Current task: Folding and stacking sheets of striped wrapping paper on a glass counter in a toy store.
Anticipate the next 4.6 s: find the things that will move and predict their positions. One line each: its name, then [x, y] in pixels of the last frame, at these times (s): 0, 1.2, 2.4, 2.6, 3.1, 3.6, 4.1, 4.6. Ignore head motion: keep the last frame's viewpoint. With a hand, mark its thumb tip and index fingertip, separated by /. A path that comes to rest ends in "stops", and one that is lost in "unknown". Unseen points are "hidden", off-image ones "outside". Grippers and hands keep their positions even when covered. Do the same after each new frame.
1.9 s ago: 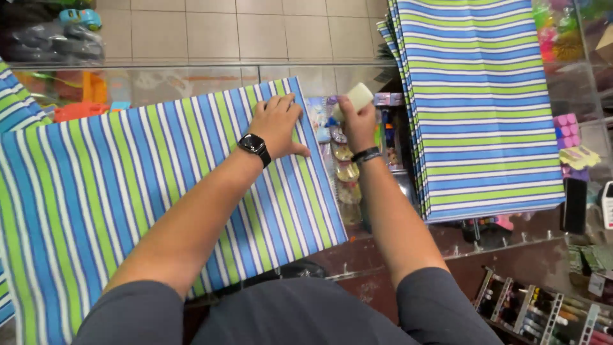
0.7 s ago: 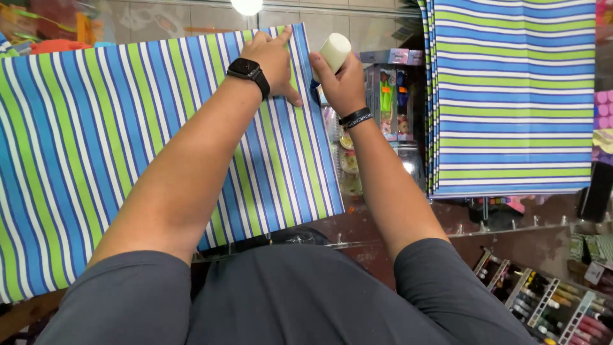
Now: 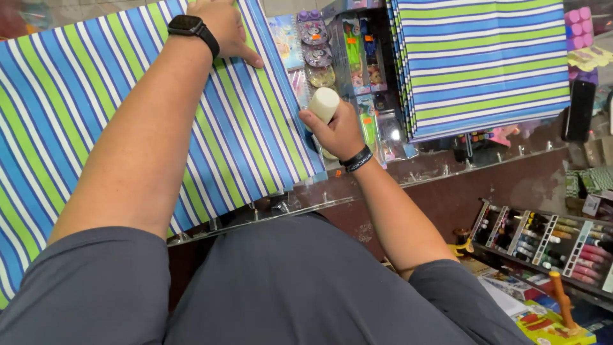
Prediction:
white glue bottle with blue cap: [321, 110] [375, 80] stops
striped wrapping paper sheet: [144, 129] [134, 198] [228, 213] [232, 193] [242, 174] [235, 179] [225, 184] [221, 181]
left hand: [266, 66]/[237, 46] [197, 143]/[163, 110] [124, 220]/[85, 194] [131, 196]/[97, 167] [109, 165]/[108, 143] [103, 155]/[110, 133] [103, 149]/[110, 143] [109, 152]/[107, 157]
right hand: [301, 114]/[315, 122] [246, 264]/[266, 265] [303, 218]/[309, 197] [309, 194]/[312, 171] [330, 134]/[326, 110] [307, 131]/[303, 87] [277, 135]/[256, 97] [215, 139]/[180, 120]

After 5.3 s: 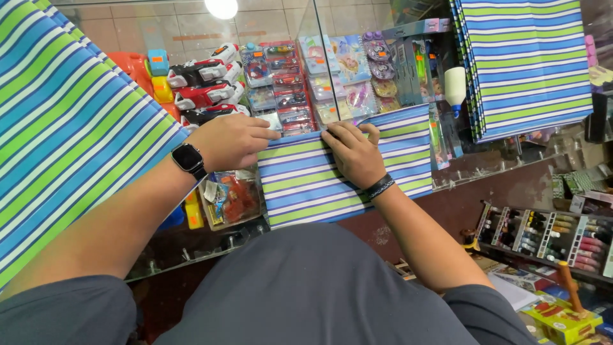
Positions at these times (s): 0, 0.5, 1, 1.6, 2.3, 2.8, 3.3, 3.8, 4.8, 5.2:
left hand: [259, 149]/[262, 147] [263, 153]/[267, 150] [259, 156]/[264, 153] [261, 156]/[267, 154] [281, 158]/[287, 143] [320, 149]/[329, 133] [323, 148]/[334, 132] [323, 150]/[334, 135] [335, 139]/[325, 140] [332, 142]/[332, 137]
right hand: [333, 142]/[322, 135] [340, 138]/[338, 124] [394, 121]/[393, 106] [371, 139]/[361, 110] [345, 149]/[348, 118] [336, 160]/[351, 123] [333, 159]/[347, 126] [334, 155]/[348, 123] [388, 139]/[402, 114] [391, 131]/[410, 111]

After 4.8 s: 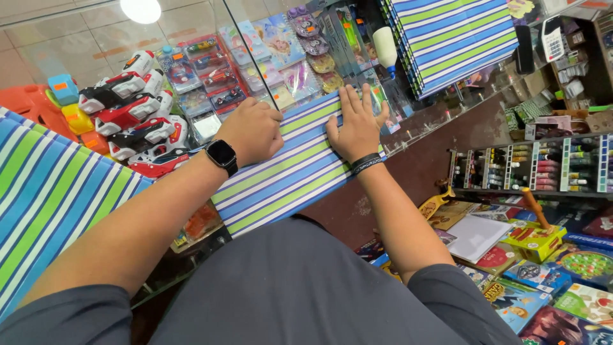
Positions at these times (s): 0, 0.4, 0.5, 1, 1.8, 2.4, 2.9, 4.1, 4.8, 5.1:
striped wrapping paper sheet: [292, 161] [295, 159] [296, 158] [296, 162] [298, 164] [305, 166] [303, 161] outside [266, 70] [266, 84]
left hand: [278, 132]/[270, 134] [277, 135]/[277, 129] [276, 135]/[281, 127] [237, 154]/[252, 135] [211, 182]/[194, 153] [224, 166]/[211, 157] [198, 160]/[195, 153] unknown
right hand: [333, 117]/[341, 89] [335, 109]/[348, 84] [333, 109]/[348, 82] [308, 130]/[311, 97] [308, 133]/[318, 96] [338, 124]/[337, 89] [365, 98]/[356, 93] outside [367, 125]/[359, 121] [336, 179]/[326, 147]

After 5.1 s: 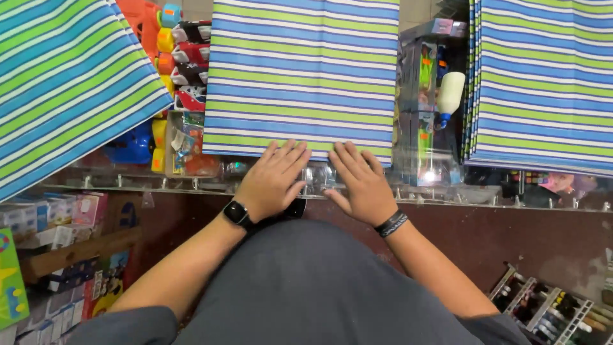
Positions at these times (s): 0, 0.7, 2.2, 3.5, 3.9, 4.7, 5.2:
striped wrapping paper sheet: [302, 67] [292, 90] [281, 105] [587, 63] [577, 74] [577, 67] [574, 62]
left hand: [305, 180]/[312, 153] [287, 197]/[293, 169] [196, 202]/[202, 203] [484, 140]/[477, 148] [481, 151]/[470, 161] [545, 190]/[577, 152] [534, 200]/[563, 157]
right hand: [324, 190]/[329, 153] [317, 203]/[341, 164] [380, 199]/[381, 204] outside outside [560, 147]/[596, 129] [571, 155]/outside

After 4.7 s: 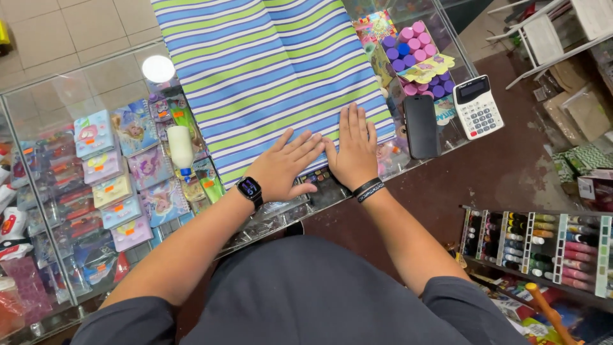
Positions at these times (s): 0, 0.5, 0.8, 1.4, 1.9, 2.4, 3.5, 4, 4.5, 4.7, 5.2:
striped wrapping paper sheet: [273, 72] [267, 73] [268, 58] [273, 65] [272, 60] [277, 68] [282, 57] [281, 59] [284, 53] stops
left hand: [318, 192]/[324, 144] [307, 209]/[313, 155] [282, 219]/[281, 165] [249, 198]/[217, 177] [254, 198]/[223, 198] [244, 186]/[219, 207] [325, 197]/[324, 148] [279, 215]/[268, 168] [152, 235]/[146, 219] [5, 241]/outside outside
right hand: [324, 139]/[344, 109] [333, 144]/[370, 106] [349, 136]/[384, 101] [355, 149]/[390, 99] [381, 149]/[392, 115] [386, 151]/[394, 124] [329, 149]/[343, 116] [341, 137]/[382, 103] [321, 140]/[355, 99] [255, 162]/[261, 137] [160, 151]/[195, 138]

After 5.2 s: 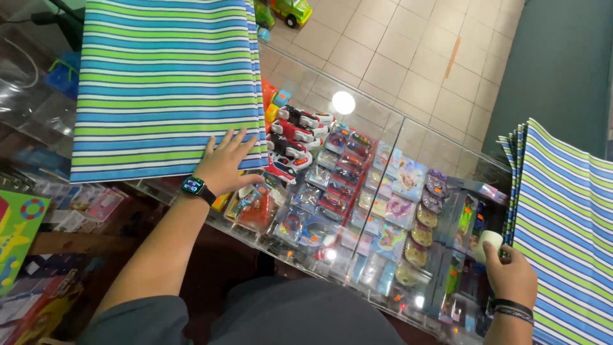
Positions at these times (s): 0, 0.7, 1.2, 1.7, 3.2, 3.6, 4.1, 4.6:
white glue bottle with blue cap: [489, 245] [484, 252] [484, 252] [484, 252] [481, 138] [476, 134] [473, 172] [467, 225]
striped wrapping paper sheet: [168, 81] [139, 82] [138, 83] [276, 119] [396, 147] [402, 150] [396, 164] [380, 176]
left hand: [265, 180]/[257, 137] [254, 169]/[254, 160] [250, 158]/[248, 162] [362, 151]/[359, 154] [432, 196]/[437, 151] [428, 199]/[427, 157] [424, 200]/[427, 157] [420, 199]/[425, 155]
right hand: [486, 242]/[501, 251] [330, 218]/[340, 208] [330, 217]/[340, 207] [432, 212]/[435, 211] [468, 130]/[468, 135] [459, 128]/[462, 133] [456, 164]/[457, 169] [449, 216]/[450, 218]

